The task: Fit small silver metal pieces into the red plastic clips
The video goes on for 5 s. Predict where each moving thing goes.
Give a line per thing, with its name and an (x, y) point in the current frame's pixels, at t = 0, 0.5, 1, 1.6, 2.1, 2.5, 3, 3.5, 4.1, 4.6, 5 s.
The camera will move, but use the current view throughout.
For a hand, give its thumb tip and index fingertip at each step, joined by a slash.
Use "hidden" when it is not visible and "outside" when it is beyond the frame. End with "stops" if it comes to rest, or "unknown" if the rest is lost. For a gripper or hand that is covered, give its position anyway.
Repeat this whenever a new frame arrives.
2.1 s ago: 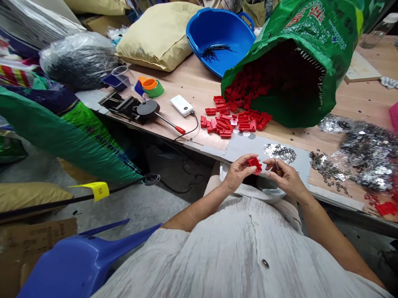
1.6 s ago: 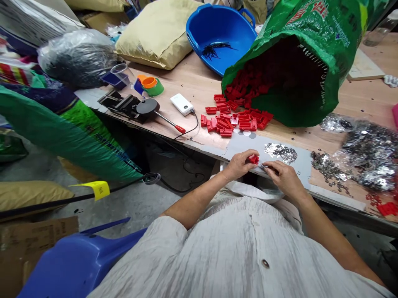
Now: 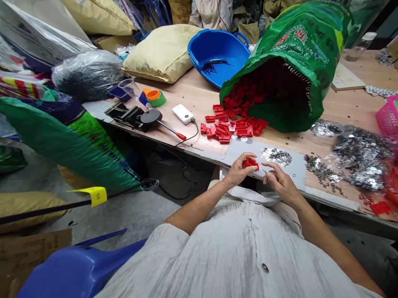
red plastic clip: (251, 164) (255, 171) (254, 173) (246, 180) hidden hidden hidden hidden hidden hidden hidden
left hand: (259, 167)/(256, 160) (253, 163)/(255, 167) (253, 167)/(252, 171) (254, 184)/(252, 179) (254, 186)/(252, 180) (254, 187)/(252, 182) stops
right hand: (267, 173)/(262, 165) (262, 177)/(256, 166) (265, 173)/(257, 168) (305, 171)/(302, 168) (313, 170)/(312, 168) (313, 171)/(313, 172) (302, 170)/(299, 168) (304, 170)/(300, 167) (302, 173)/(301, 173) (295, 167)/(294, 166) (299, 164)/(296, 163)

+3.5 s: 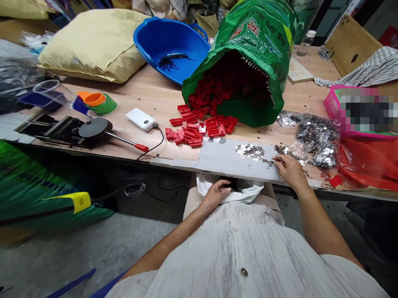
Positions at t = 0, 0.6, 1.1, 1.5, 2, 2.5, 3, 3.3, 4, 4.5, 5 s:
left hand: (233, 189)/(231, 184) (233, 189)/(231, 184) (233, 190)/(232, 185) (233, 190)/(233, 185) (264, 179)/(266, 172) (272, 167)/(269, 168) (271, 167)/(272, 159) (268, 162)/(271, 160) (266, 164)/(268, 162) (262, 163)/(266, 161) (262, 164)/(266, 162)
right hand: (276, 162)/(273, 160) (275, 165)/(274, 165) (268, 161)/(267, 160) (271, 157)/(269, 157) (275, 166)/(274, 165) (274, 165)/(274, 165) (274, 164)/(274, 163) (273, 164)/(272, 163) (280, 165)/(278, 163) (283, 154)/(282, 151) (282, 157)/(281, 155)

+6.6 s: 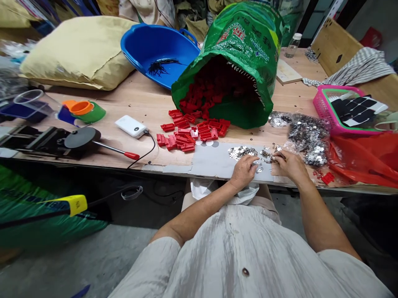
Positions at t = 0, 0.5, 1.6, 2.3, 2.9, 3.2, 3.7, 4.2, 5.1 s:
left hand: (257, 165)/(260, 159) (256, 166)/(260, 160) (264, 170)/(265, 168) (265, 172)/(263, 172) (261, 153)/(262, 152) (262, 154)/(262, 154) (259, 150)/(261, 151) (254, 153)/(258, 153) (259, 154)/(261, 153)
right hand: (277, 157)/(274, 156) (272, 164)/(269, 163) (269, 169)/(268, 170) (272, 173)/(270, 171) (269, 158)/(269, 157) (271, 161)/(270, 160) (272, 161)/(269, 160) (267, 156)/(263, 154) (272, 156)/(270, 153)

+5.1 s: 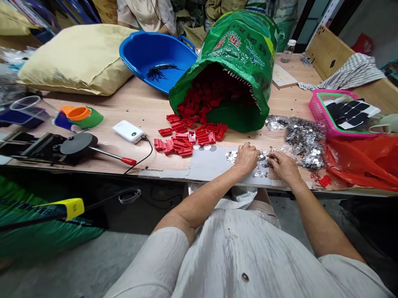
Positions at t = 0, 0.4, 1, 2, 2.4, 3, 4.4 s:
left hand: (257, 158)/(259, 157) (257, 156)/(258, 155) (262, 157)/(261, 157) (262, 154)/(263, 156) (259, 153)/(260, 155) (263, 159)/(264, 159) (268, 166)/(266, 165)
right hand: (270, 160)/(268, 157) (264, 159)/(262, 158) (267, 161)/(264, 158) (274, 164)/(269, 163) (269, 168)/(268, 167) (270, 169)/(268, 167) (273, 167)/(270, 166)

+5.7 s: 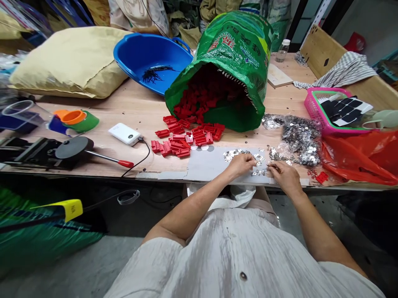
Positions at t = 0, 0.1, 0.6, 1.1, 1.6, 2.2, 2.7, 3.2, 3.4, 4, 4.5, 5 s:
left hand: (257, 162)/(255, 168) (254, 165)/(252, 170) (248, 168)/(245, 170) (247, 165)/(244, 166) (240, 164)/(237, 167) stops
right hand: (270, 167)/(269, 166) (269, 167)/(267, 165) (281, 166)/(278, 164) (267, 164)/(267, 163) (265, 162)/(265, 162) (317, 170)/(319, 169) (286, 164)/(287, 165) (276, 165)/(275, 164) (274, 163)/(274, 164) (278, 163)/(278, 163) (273, 167)/(271, 167) (267, 166)/(267, 167)

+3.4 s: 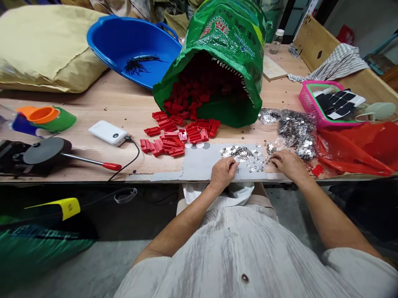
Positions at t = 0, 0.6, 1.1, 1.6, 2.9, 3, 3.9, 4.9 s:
right hand: (273, 159)/(272, 159) (277, 158)/(276, 158) (272, 162)/(269, 163) (266, 162)/(265, 163) (267, 165)/(262, 162) (267, 165)/(262, 162) (260, 157)/(258, 156) (258, 160)/(256, 161)

